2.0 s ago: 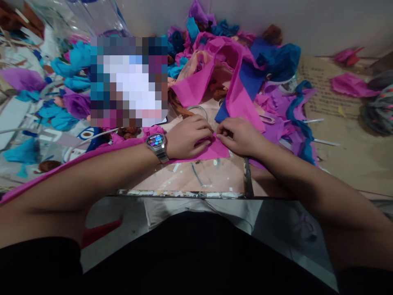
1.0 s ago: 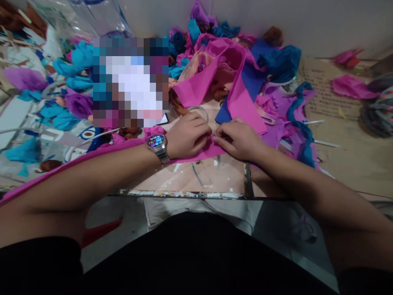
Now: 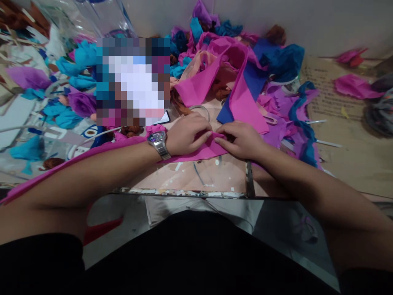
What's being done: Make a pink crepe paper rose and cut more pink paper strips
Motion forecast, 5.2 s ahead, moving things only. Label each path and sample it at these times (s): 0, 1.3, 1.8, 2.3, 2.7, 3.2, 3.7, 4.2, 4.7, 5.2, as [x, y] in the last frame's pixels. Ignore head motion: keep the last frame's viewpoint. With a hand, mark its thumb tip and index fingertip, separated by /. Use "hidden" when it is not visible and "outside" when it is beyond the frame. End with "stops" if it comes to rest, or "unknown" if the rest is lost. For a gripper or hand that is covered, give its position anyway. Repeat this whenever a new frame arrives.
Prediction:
left hand: [211, 136]/[210, 135] [211, 142]/[211, 140] stops

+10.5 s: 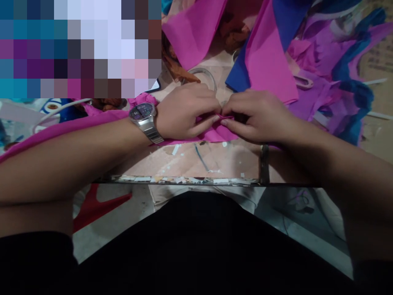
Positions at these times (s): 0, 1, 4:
left hand: [217, 123]/[216, 119] [219, 124]/[211, 114] [221, 116]/[212, 110]
right hand: [221, 124]/[221, 122] [224, 124]/[224, 120] [226, 120]/[227, 114]

